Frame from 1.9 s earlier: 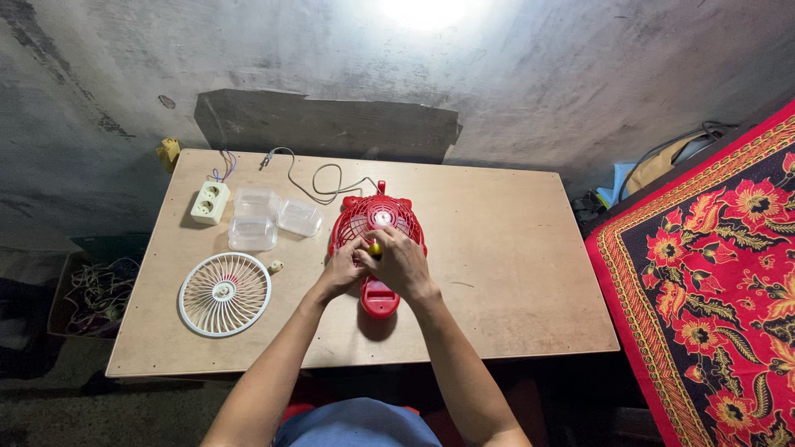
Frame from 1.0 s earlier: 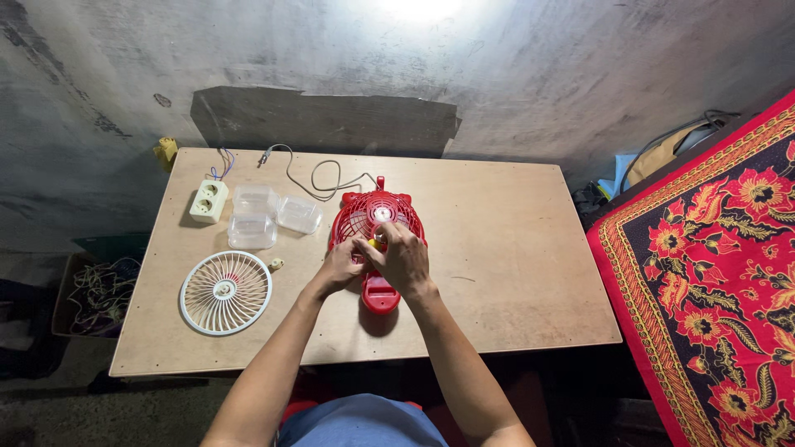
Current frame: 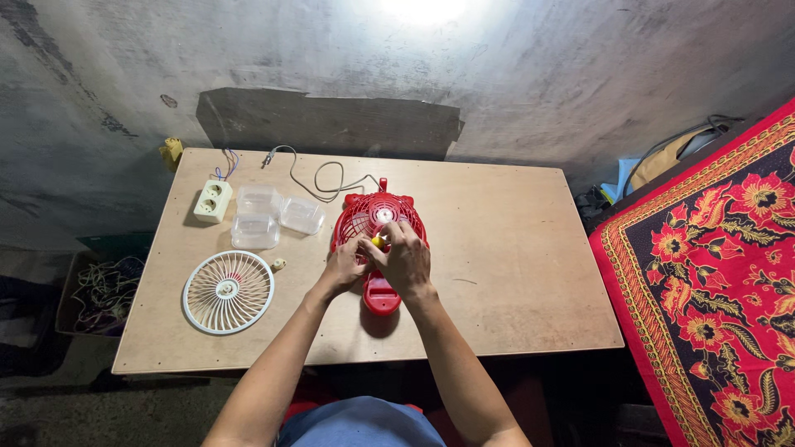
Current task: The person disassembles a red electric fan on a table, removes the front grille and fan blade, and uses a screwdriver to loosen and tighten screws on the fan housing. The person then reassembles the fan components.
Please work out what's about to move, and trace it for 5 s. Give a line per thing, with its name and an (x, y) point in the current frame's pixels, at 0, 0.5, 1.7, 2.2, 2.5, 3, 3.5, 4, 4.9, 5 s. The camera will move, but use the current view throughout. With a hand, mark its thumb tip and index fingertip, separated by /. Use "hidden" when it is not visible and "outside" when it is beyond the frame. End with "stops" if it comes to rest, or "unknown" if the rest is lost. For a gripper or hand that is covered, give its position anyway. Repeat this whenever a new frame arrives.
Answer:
right hand: (363, 243)/(380, 231) (371, 253)/(370, 241) (364, 247)/(376, 230) (373, 250)/(370, 239) (367, 266)/(364, 242) (370, 249)/(372, 238) (360, 255)/(367, 235) (367, 250)/(365, 243) (366, 245)/(373, 239) (365, 250)/(364, 236)

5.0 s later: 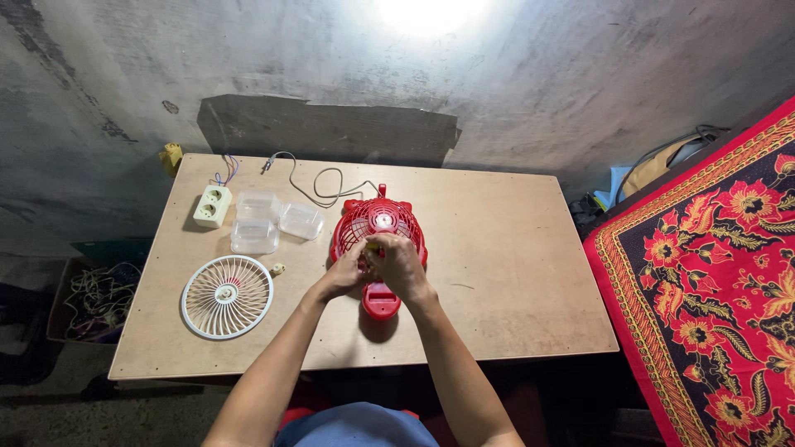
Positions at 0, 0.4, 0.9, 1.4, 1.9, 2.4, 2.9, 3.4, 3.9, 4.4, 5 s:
left hand: (383, 274)/(380, 242) (369, 268)/(376, 256) (381, 266)/(371, 250) (374, 269)/(381, 256) (382, 268)/(372, 250) (369, 268)/(377, 254) (383, 274)/(374, 244) (366, 269)/(379, 254) (383, 276)/(378, 237) (375, 264)/(374, 252) (377, 269)/(381, 238)

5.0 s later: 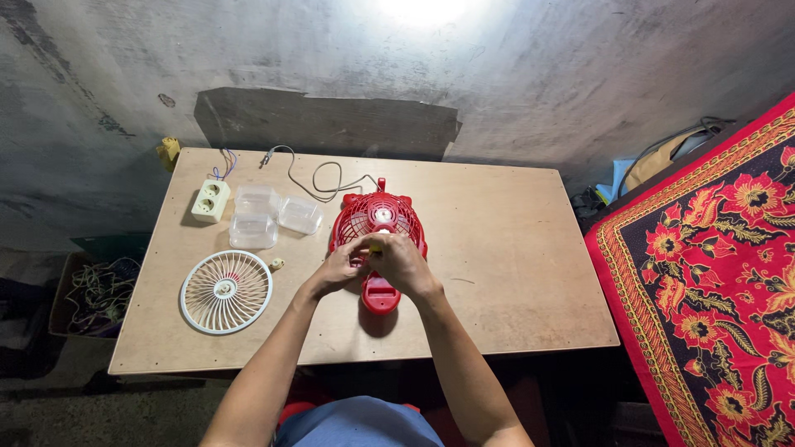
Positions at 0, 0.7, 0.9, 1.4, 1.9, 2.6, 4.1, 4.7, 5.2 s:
left hand: (375, 268)/(378, 237) (377, 270)/(372, 235) (368, 269)/(376, 241) (373, 263)/(369, 247) (372, 266)/(379, 254) (371, 264)/(374, 239) (379, 265)/(372, 250) (364, 266)/(372, 251) (375, 267)/(375, 236)
right hand: (366, 255)/(357, 245) (365, 244)/(368, 230) (366, 255)/(362, 241) (359, 247)/(375, 240) (366, 257)/(356, 238) (368, 251)/(367, 234) (363, 245)/(372, 229) (359, 250)/(364, 227) (367, 248)/(365, 230)

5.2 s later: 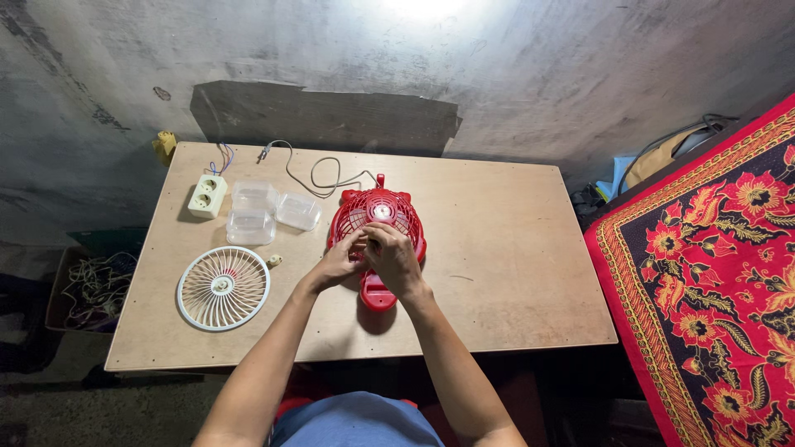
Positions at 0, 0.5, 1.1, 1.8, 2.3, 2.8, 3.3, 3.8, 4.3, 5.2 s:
yellow and black screwdriver: (370, 245) (372, 242) (369, 247) (372, 244) (377, 240) (374, 245) (381, 235) (406, 239) (476, 236) (464, 238)
left hand: (374, 263)/(375, 232) (368, 258)/(367, 244) (371, 260)/(378, 248) (375, 265)/(375, 232) (373, 260)/(373, 252) (379, 259)/(368, 250) (360, 266)/(364, 238) (374, 235)/(382, 230) (450, 235)/(462, 209) (454, 244)/(452, 220)
right hand: (366, 245)/(364, 226) (359, 240)/(374, 226) (368, 249)/(358, 227) (368, 246)/(368, 230) (372, 248)/(383, 217) (370, 250)/(380, 235) (397, 232)/(405, 213) (415, 247)/(425, 229) (480, 247)/(482, 239) (458, 256)/(470, 241)

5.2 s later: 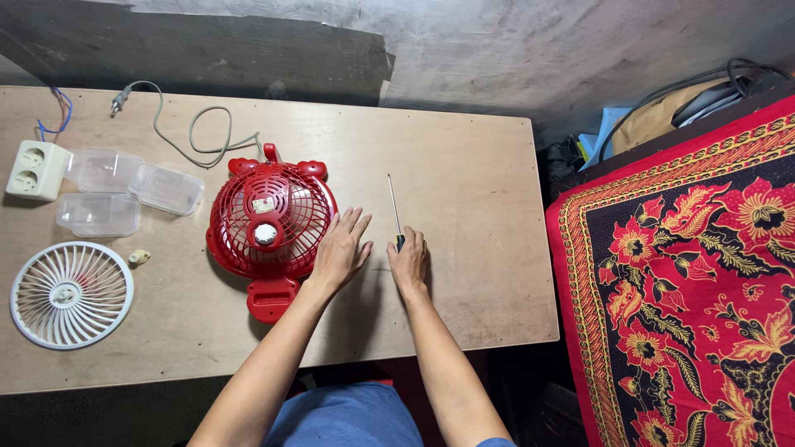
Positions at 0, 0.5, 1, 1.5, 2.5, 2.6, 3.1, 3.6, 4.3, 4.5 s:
red electric fan body: (271, 223) (271, 223) (282, 226) (291, 224) (285, 202) (284, 200) (267, 198) (271, 195) (286, 182) (288, 185)
red spoked front grille: hidden hidden hidden hidden (277, 227) (275, 226) (251, 227) (250, 226) (230, 229) (229, 234)
left hand: (369, 244)/(367, 213) (271, 216)/(248, 192) (250, 216)/(233, 200) (240, 212)/(231, 192) (240, 156)/(275, 160) (251, 153)/(277, 152) (262, 152)/(285, 173) (260, 150)/(286, 169) (231, 193)/(248, 176) (232, 191)/(247, 176)
right hand: (390, 244)/(406, 226) (321, 228)/(347, 207) (303, 224)/(335, 205) (329, 203)/(341, 208) (333, 158)/(352, 197) (333, 161)/(347, 204) (246, 203)/(271, 158) (246, 207)/(270, 171) (252, 225)/(263, 187) (253, 237)/(261, 192)

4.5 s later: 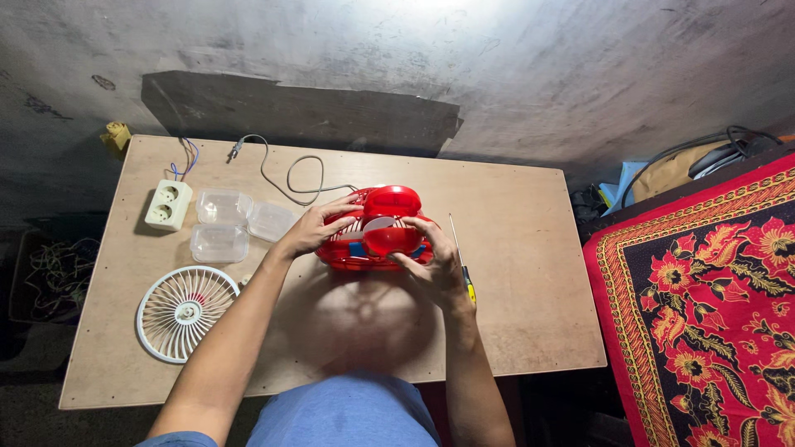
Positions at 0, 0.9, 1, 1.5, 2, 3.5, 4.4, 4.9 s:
red electric fan body: (375, 220) (381, 230) (380, 234) (376, 239) (376, 239) (376, 239) (376, 239) (385, 229)
red spoked front grille: (376, 253) (383, 284) (389, 287) (424, 274) (482, 282) (530, 237) (557, 243) (557, 243)
left hand: (350, 222)/(359, 210) (345, 214)/(340, 191) (339, 229)/(345, 205) (404, 283)/(411, 261) (458, 314)/(473, 304) (502, 251)/(487, 232) (453, 242)/(448, 204) (355, 249)/(338, 219)
right hand: (392, 256)/(407, 220) (415, 287)/(413, 261) (429, 274)/(426, 250) (538, 226)/(513, 209) (544, 293)/(539, 280) (560, 250)/(572, 243) (453, 235)/(470, 205) (441, 221)/(432, 201)

